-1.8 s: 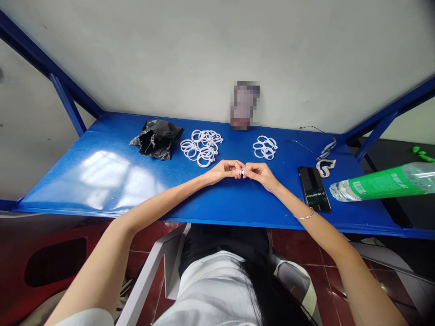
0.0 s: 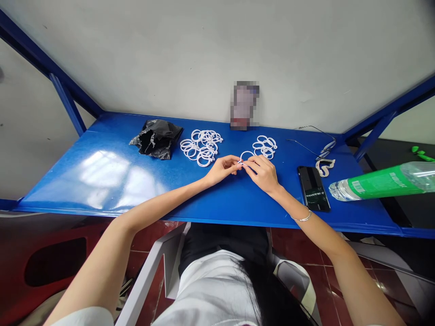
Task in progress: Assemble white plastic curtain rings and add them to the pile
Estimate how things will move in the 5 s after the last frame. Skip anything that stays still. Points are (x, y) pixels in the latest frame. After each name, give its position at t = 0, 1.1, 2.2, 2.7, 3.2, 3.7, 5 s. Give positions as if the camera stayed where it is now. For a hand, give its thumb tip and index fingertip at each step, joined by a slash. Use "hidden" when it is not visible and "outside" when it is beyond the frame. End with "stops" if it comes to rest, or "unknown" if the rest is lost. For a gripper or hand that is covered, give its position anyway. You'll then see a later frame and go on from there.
white plastic curtain ring: (247, 159) (245, 164) (245, 163) (245, 164) (245, 165) (245, 166) (238, 168)
right hand: (245, 165)/(241, 165) (241, 169)/(241, 155) (242, 168)/(242, 153) (240, 170)/(240, 156) (241, 169)/(238, 157) (240, 171)/(237, 158) (246, 167)/(239, 160)

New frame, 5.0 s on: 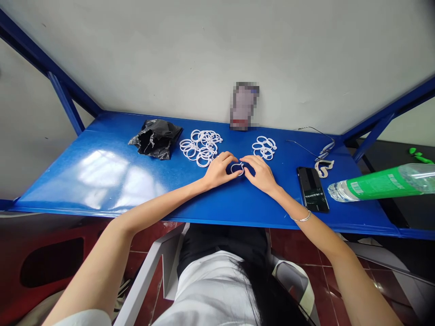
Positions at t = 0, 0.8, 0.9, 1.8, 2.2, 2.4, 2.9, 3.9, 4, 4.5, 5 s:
left hand: (242, 171)/(238, 163) (239, 172)/(239, 161) (240, 171)/(241, 160) (241, 171)/(241, 154) (242, 172)/(241, 156) (243, 173)/(242, 157) (242, 175)/(242, 160) (241, 170)/(243, 153) (242, 172)/(242, 151) (243, 174)/(240, 162) (243, 173)/(240, 163)
right hand: (245, 167)/(238, 161) (244, 165)/(241, 164) (244, 165)/(241, 164) (246, 164)/(245, 164) (245, 165)/(244, 165) (246, 165)/(244, 167) (245, 167)/(243, 169) (245, 166)/(241, 165) stops

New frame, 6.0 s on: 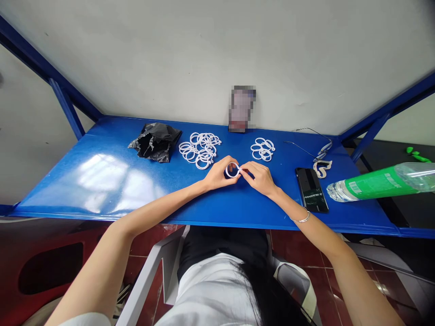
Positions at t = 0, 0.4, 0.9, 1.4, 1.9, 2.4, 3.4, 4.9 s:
left hand: (240, 176)/(238, 167) (239, 177)/(238, 166) (241, 177)/(237, 166) (241, 177)/(237, 166) (240, 175)/(238, 161) (242, 173)/(242, 160) (244, 179)/(244, 164) (242, 177)/(245, 161)

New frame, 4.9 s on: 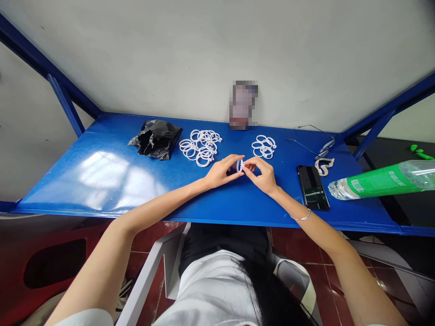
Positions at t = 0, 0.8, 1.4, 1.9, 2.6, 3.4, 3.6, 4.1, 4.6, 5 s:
left hand: (243, 174)/(246, 158) (239, 170)/(240, 165) (238, 169)/(240, 165) (239, 169)/(240, 166) (239, 169)/(240, 166) (238, 170)/(240, 168) (238, 169)/(239, 168) (239, 170)/(239, 165) (242, 173)/(244, 158) (243, 174)/(243, 160)

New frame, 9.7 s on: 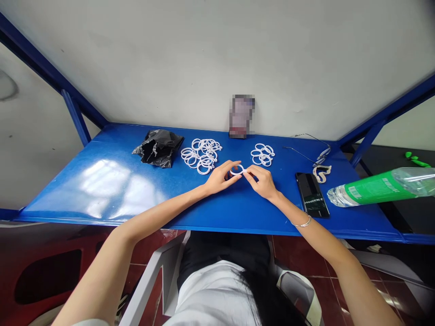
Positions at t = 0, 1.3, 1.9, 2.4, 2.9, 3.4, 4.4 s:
white plastic curtain ring: (237, 169) (242, 177) stops
left hand: (241, 177)/(243, 164) (242, 175)/(243, 186) (243, 178)/(229, 191) (244, 179)/(234, 193) (244, 179)/(234, 193) (241, 174)/(229, 188) (243, 177)/(237, 192)
right hand: (245, 173)/(244, 177) (243, 176)/(243, 182) stops

